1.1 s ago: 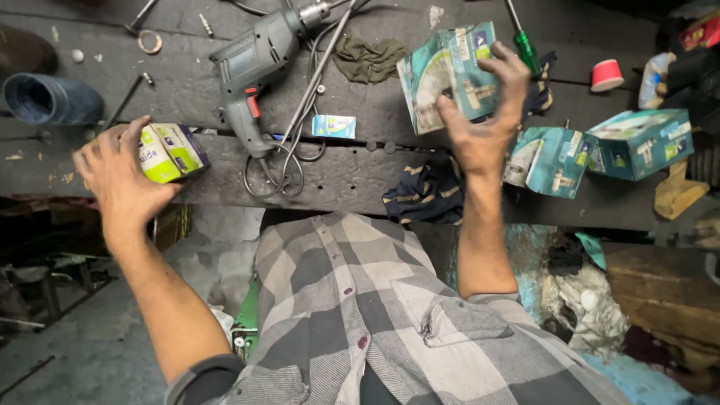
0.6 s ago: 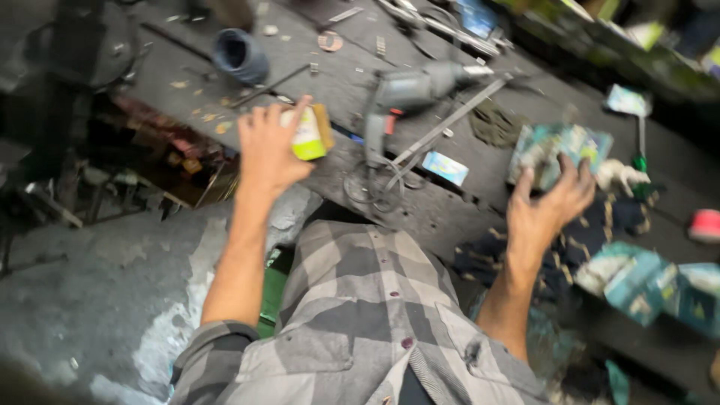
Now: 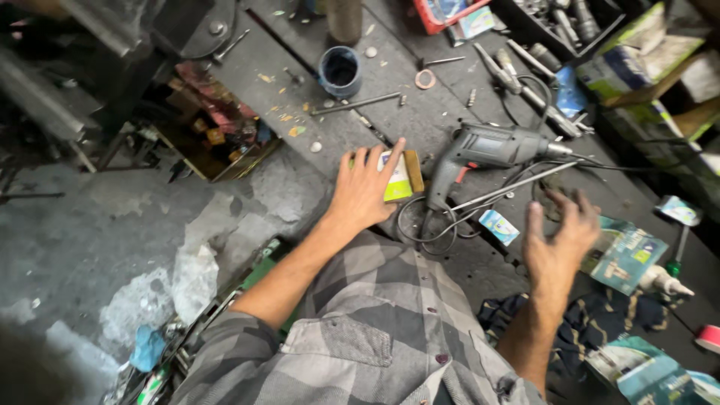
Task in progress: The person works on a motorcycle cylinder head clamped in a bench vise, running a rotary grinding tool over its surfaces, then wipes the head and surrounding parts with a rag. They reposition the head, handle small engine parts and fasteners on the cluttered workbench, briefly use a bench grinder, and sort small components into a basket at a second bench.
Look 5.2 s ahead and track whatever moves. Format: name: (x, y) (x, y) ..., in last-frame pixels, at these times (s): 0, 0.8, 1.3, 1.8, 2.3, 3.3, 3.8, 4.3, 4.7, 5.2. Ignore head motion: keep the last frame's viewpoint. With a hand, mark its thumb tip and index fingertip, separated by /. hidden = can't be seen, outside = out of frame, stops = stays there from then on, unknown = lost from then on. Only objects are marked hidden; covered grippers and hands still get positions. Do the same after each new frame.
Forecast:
green and white valve guide box: (399, 175) (396, 179) (362, 153) (401, 178) (382, 178) (380, 175) (375, 178) (373, 176) (391, 166) (391, 166)
left hand: (393, 207)/(400, 139) (363, 162)/(381, 120) (340, 138)/(357, 100) (382, 183)/(395, 150) (420, 206)/(421, 178) (424, 209)/(450, 180) (362, 199)/(362, 158) (136, 133)/(123, 130) (79, 110)/(51, 97) (115, 139)/(90, 135)
right hand: (531, 209)/(551, 195) (453, 207)/(467, 193) (342, 191)/(343, 164) (407, 211)/(408, 200) (430, 223)/(429, 212) (462, 190)/(480, 172) (429, 164)/(442, 139) (359, 182)/(360, 137) (303, 33)/outside outside

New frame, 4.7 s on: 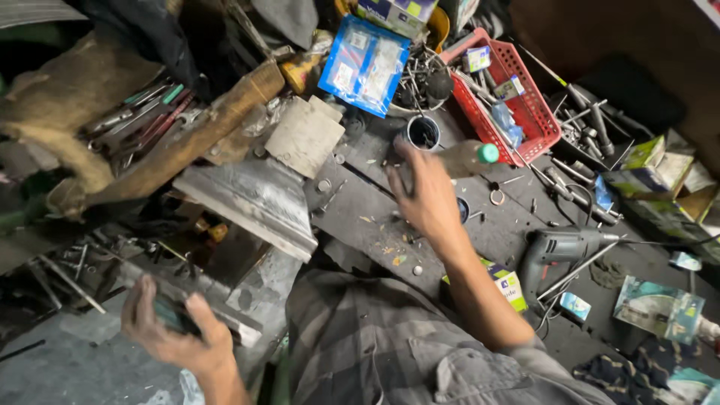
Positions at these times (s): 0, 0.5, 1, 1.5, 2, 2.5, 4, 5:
round-headed metal engine valve: hidden hidden (403, 146) (395, 159) (432, 111) hidden hidden hidden
left hand: (192, 295)/(155, 288) (220, 311)/(192, 313) (206, 289)/(186, 293) (201, 282)/(191, 287) (192, 282)/(182, 291) (194, 284)/(179, 292) (196, 294)/(185, 304) (185, 350)/(180, 358)
right hand: (390, 174)/(401, 144) (421, 114)/(430, 108) (402, 166)/(405, 136) (395, 178)/(398, 148) (425, 106)/(428, 98) (390, 122)/(399, 90) (366, 130)/(362, 119) (391, 94)/(392, 74)

